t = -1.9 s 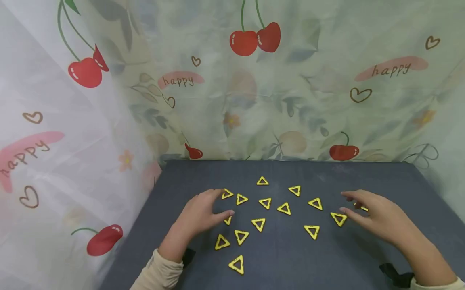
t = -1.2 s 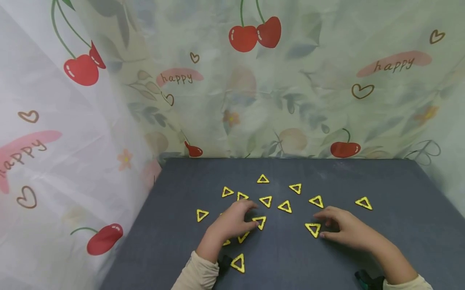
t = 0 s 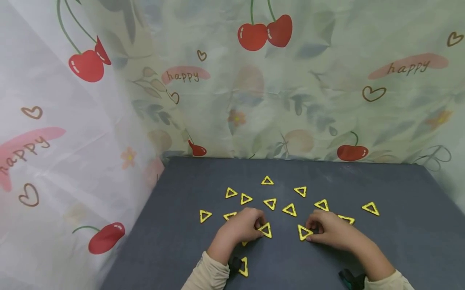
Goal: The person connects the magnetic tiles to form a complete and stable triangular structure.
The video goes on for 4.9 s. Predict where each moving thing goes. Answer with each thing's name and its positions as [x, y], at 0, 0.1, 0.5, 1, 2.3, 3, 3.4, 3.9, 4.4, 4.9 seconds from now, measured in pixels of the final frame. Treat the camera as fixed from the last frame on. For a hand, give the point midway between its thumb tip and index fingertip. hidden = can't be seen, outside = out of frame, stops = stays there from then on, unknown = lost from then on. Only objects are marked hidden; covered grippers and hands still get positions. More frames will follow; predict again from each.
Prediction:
yellow and red triangular magnetic tile: [304, 232] [301, 232] [287, 231] [278, 232] [275, 229] [275, 228] [273, 229] [270, 231] [267, 231] [264, 231]
yellow and red triangular magnetic tile: [245, 242] [245, 242] hidden hidden [245, 237] [245, 229] [247, 224] [255, 226] [256, 228] [258, 229]
left hand: [264, 227] [264, 228] [265, 229] [265, 229] [244, 229] [246, 226] [249, 221] [254, 221] [255, 224] [257, 226]
right hand: [302, 232] [299, 232] [286, 230] [277, 230] [274, 225] [273, 225] [272, 226] [269, 227] [266, 227] [261, 227]

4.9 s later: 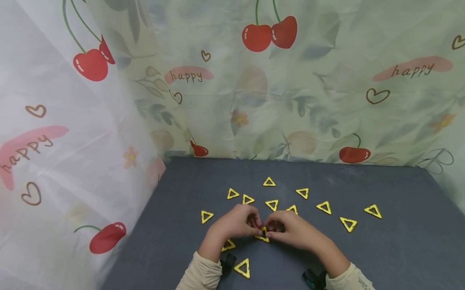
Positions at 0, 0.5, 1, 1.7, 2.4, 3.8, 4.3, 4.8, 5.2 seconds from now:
yellow and red triangular magnetic tile: [233, 219] [233, 219] [233, 219] [233, 221] [241, 224] [257, 233] [258, 231] [263, 232] [263, 232]
left hand: [259, 228] [255, 223] [239, 211] [234, 220] [241, 223] [257, 231] [260, 230] [264, 228] [262, 226]

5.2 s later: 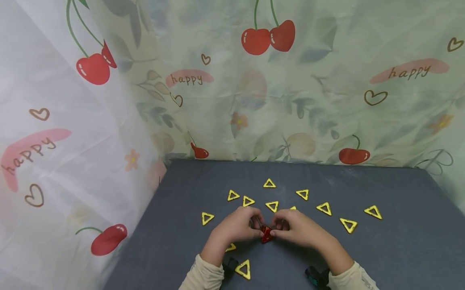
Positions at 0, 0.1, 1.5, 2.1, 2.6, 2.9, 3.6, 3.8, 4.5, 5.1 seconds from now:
yellow and red triangular magnetic tile: [272, 206] [272, 206] [273, 207] [276, 215] [275, 216] [274, 216] stops
yellow and red triangular magnetic tile: [294, 209] [294, 209] [291, 212] [286, 215] [283, 213] stops
yellow and red triangular magnetic tile: [248, 201] [248, 201] [248, 201] [248, 201] [248, 201] [248, 201] [249, 200] [249, 200] [262, 204] [268, 208]
left hand: [262, 227] [262, 226] [273, 206] [273, 212] [272, 212] [259, 198] [246, 197] [247, 198] [260, 200] [265, 203]
right hand: [269, 227] [271, 225] [290, 212] [283, 213] [279, 210] stops

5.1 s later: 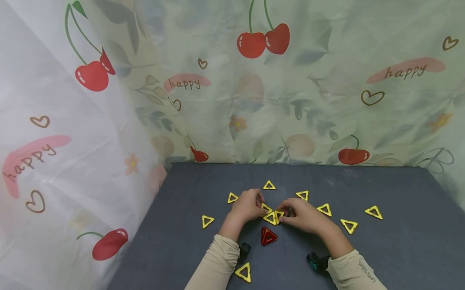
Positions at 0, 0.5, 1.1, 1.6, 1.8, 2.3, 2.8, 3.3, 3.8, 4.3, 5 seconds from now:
yellow and red triangular magnetic tile: [232, 198] [232, 198] [232, 198] [232, 198] [233, 198] [233, 197] [233, 197] [236, 199] [241, 204] [249, 208] [257, 213]
left hand: [264, 205] [266, 207] [268, 212] [259, 204] [253, 197] [236, 192] [234, 194] [234, 197] [239, 201] [246, 204] [255, 208]

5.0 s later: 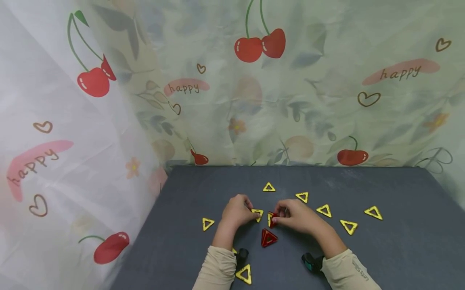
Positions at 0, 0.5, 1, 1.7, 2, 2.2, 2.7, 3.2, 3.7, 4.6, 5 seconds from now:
yellow and red triangular magnetic tile: [269, 238] [269, 238] [269, 238] [269, 238] [269, 238] [269, 238] [269, 238] [269, 238] [269, 238] [268, 234] [269, 228]
yellow and red triangular magnetic tile: [271, 238] [271, 238] [271, 238] [271, 238] [271, 238] [271, 238] [271, 238] [271, 238] [271, 238] [271, 234] [271, 228]
yellow and red triangular magnetic tile: [264, 238] [264, 238] [264, 238] [264, 238] [264, 238] [264, 238] [264, 238] [264, 238] [264, 238] [264, 233] [265, 226]
yellow and red triangular magnetic tile: [257, 214] [266, 216] stops
yellow and red triangular magnetic tile: [245, 275] [245, 275] [245, 275] [245, 275] [245, 275] [245, 275] [245, 275] [244, 274] [245, 274] [249, 267] [250, 257]
left hand: [254, 210] [262, 210] [269, 208] [259, 209] [246, 216] [241, 221] [233, 233] [230, 241] [229, 246] stops
right hand: [272, 215] [272, 215] [272, 215] [273, 214] [270, 214] [262, 220] [244, 250] [241, 271] [242, 274] [249, 264] [249, 254]

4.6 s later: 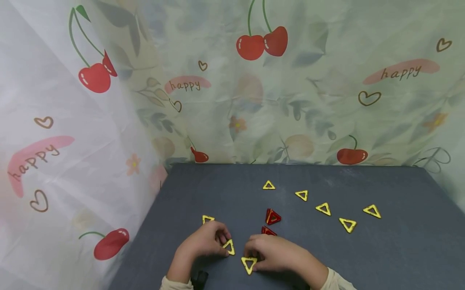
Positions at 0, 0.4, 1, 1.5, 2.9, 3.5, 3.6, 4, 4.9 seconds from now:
yellow and red triangular magnetic tile: [268, 231] [269, 226] [269, 220] stops
yellow and red triangular magnetic tile: [270, 232] [271, 226] [271, 220] stops
yellow and red triangular magnetic tile: [269, 230] [270, 223] [271, 216] stops
yellow and red triangular magnetic tile: [264, 230] [265, 224] [265, 217] stops
yellow and red triangular magnetic tile: [229, 247] [231, 248] [236, 247] stops
yellow and red triangular magnetic tile: [249, 264] [249, 254] [250, 246] [248, 246] stops
yellow and red triangular magnetic tile: [208, 219] [208, 219] [208, 219] [208, 219] [216, 226] [228, 235] [230, 237] [232, 239] [232, 240]
left hand: [230, 244] [231, 245] [237, 244] [239, 243] [216, 222] [228, 232] [229, 233] [232, 235] [232, 237]
right hand: [249, 261] [249, 251] [248, 243] [249, 243] [248, 244] [248, 242] [248, 243] [248, 242] [246, 239]

